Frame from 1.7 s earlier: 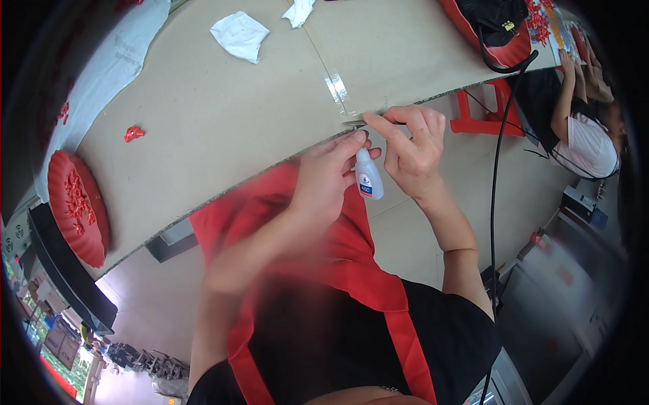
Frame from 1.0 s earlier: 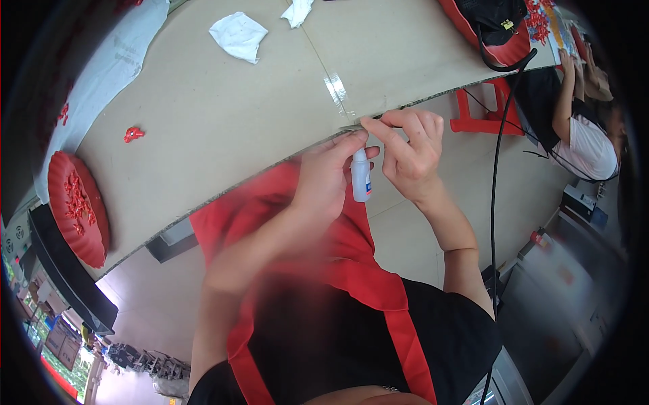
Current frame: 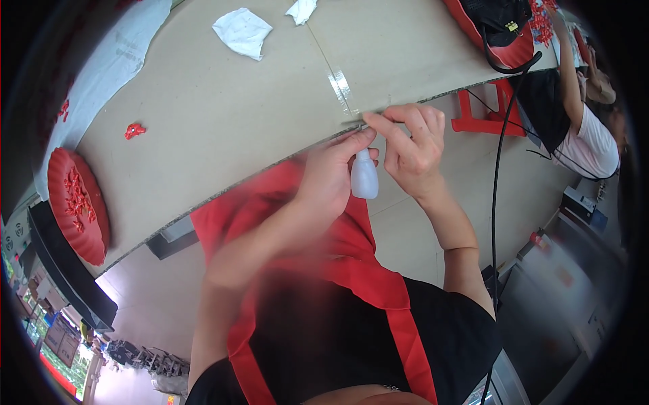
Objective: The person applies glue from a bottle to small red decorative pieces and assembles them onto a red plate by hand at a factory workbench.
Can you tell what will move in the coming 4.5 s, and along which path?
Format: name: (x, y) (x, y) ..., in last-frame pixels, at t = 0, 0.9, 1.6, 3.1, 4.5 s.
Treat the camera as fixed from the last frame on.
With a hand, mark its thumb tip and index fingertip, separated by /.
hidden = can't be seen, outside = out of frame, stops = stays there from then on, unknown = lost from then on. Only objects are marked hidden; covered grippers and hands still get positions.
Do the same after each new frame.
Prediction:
white glue bottle: (364, 174) (311, 153) (223, 153) (185, 238) (184, 241)
orange and black snips: (357, 123) (347, 1) outside stops
red plastic figure body: (135, 131) (135, 131) (135, 131) (142, 175) (149, 176)
left hand: (366, 127)/(370, 125) (305, 107)/(322, 110) (190, 126)/(199, 108) (131, 183)/(134, 147) (130, 183)/(141, 145)
right hand: (379, 143)/(374, 119) (352, 7)/outside (254, 164)/(236, 118) (188, 238)/(158, 207) (189, 227)/(145, 217)

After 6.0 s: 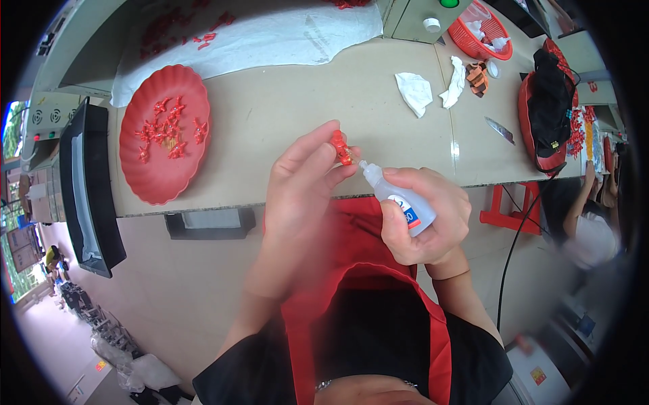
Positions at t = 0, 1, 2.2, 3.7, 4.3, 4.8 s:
white glue bottle: (400, 200) (332, 6) (390, 157) (392, 188) (395, 208) (396, 205)
red plastic figure body: (341, 148) (287, 135) (325, 146) (334, 169) (336, 206) (335, 216)
small red plastic limb: hidden hidden (341, 149) (350, 177) (350, 206) (344, 212)
left hand: (324, 148)/(332, 123) (265, 136)/(276, 115) (311, 152)/(318, 129) (329, 176)/(327, 177) (333, 220)/(327, 214) (330, 226)/(331, 207)
right hand: (388, 198)/(396, 172) (324, 19)/(328, 11) (345, 159)/(344, 146) (347, 190)/(354, 171) (348, 214)/(352, 200) (351, 215)/(353, 204)

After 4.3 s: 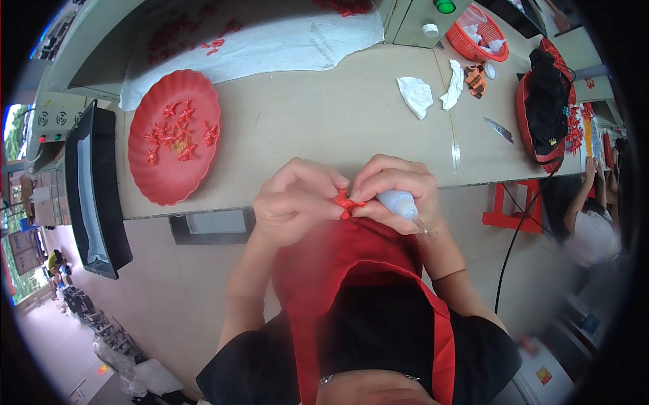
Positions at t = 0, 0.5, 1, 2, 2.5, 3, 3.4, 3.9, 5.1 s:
white glue bottle: (400, 205) (401, 201) (395, 176) (405, 149) (408, 146) (385, 163) (401, 156) (398, 152) (380, 199)
red plastic figure body: (344, 204) (343, 214) (348, 198) (345, 186) (345, 168) (346, 169) (339, 162) (342, 162) (321, 149)
folded white tissue: (415, 96) (415, 96) (415, 96) (415, 96) (352, 140) (340, 149) (381, 123) stops
small red plastic limb: (357, 204) (352, 209) (357, 184) (347, 171) (344, 152) (348, 153) (351, 153) (354, 154) hidden
left hand: (341, 217)/(336, 211) (338, 223)/(339, 204) (348, 204)/(343, 189) (343, 191)/(337, 177) (342, 172)/(337, 159) (342, 175)/(339, 157) (327, 167)/(347, 153) (328, 165)/(352, 148) (326, 162)/(318, 135)
right hand: (356, 211)/(359, 197) (359, 212)/(360, 201) (359, 189)/(360, 174) (379, 148)/(376, 131) (376, 150)/(374, 142) (371, 159)/(371, 155) (369, 157)/(363, 145) (364, 157)/(357, 148) (369, 198)/(372, 171)

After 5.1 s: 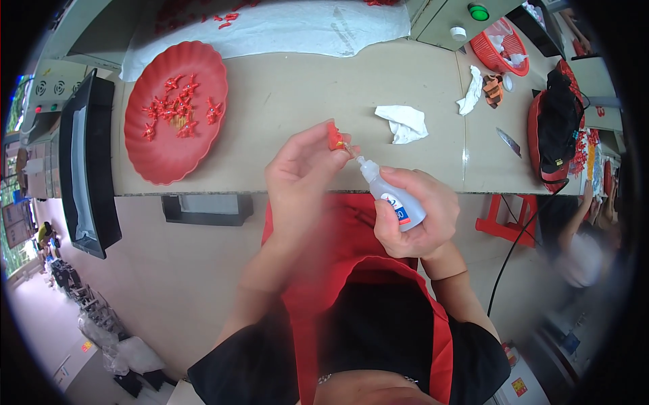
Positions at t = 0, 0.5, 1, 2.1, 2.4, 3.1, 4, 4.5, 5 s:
white glue bottle: (396, 200) (396, 196) (396, 198) (398, 196) (396, 198) (399, 200) outside (310, 29) (397, 132)
red plastic figure body: (336, 139) (336, 139) (339, 139) (340, 141) (340, 141) (340, 142) (287, 131) (268, 120) (335, 134)
small red plastic limb: hidden hidden hidden hidden hidden hidden hidden (280, 54) (352, 140)
left hand: (340, 154)/(334, 124) (340, 153)/(334, 125) (340, 154)/(336, 125) (341, 155)/(336, 127) (340, 156)/(335, 128) (343, 157)/(335, 126) (285, 143)/(288, 120) (271, 134)/(265, 109) (339, 150)/(329, 119)
right hand: (382, 196)/(392, 171) (383, 192)/(391, 167) (384, 194)/(391, 169) (386, 192)/(394, 166) (383, 194)/(390, 171) (388, 197)/(392, 175) (276, 5)/outside (281, 58)/(286, 50) (357, 152)/(364, 139)

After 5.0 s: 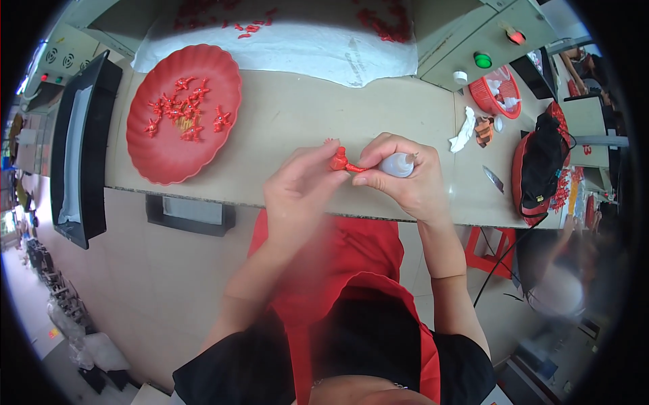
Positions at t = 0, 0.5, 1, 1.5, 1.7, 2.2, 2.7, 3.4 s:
white glue bottle: (396, 165) (405, 175) (389, 181) (402, 195) (400, 198) (404, 182) (397, 172) (393, 171)
red plastic figure body: (339, 160) (350, 170) (349, 172) (353, 175) (356, 175) (355, 175) (352, 175) (352, 180)
small red plastic limb: (355, 168) (364, 177) (359, 180) (363, 181) (365, 180) (367, 183) (364, 183) (362, 189)
left hand: (341, 176)/(335, 146) (345, 182)/(348, 156) (339, 180)/(345, 162) (348, 184)/(355, 162) (351, 184)/(359, 163) (350, 186)/(356, 162) (348, 188)/(352, 165) (350, 194)/(354, 167)
right hand: (358, 180)/(366, 168) (364, 190)/(376, 179) (367, 185)/(372, 183) (365, 191)/(377, 186) (369, 190)/(380, 186) (367, 193)/(383, 184) (363, 194)/(382, 181) (360, 203)/(380, 178)

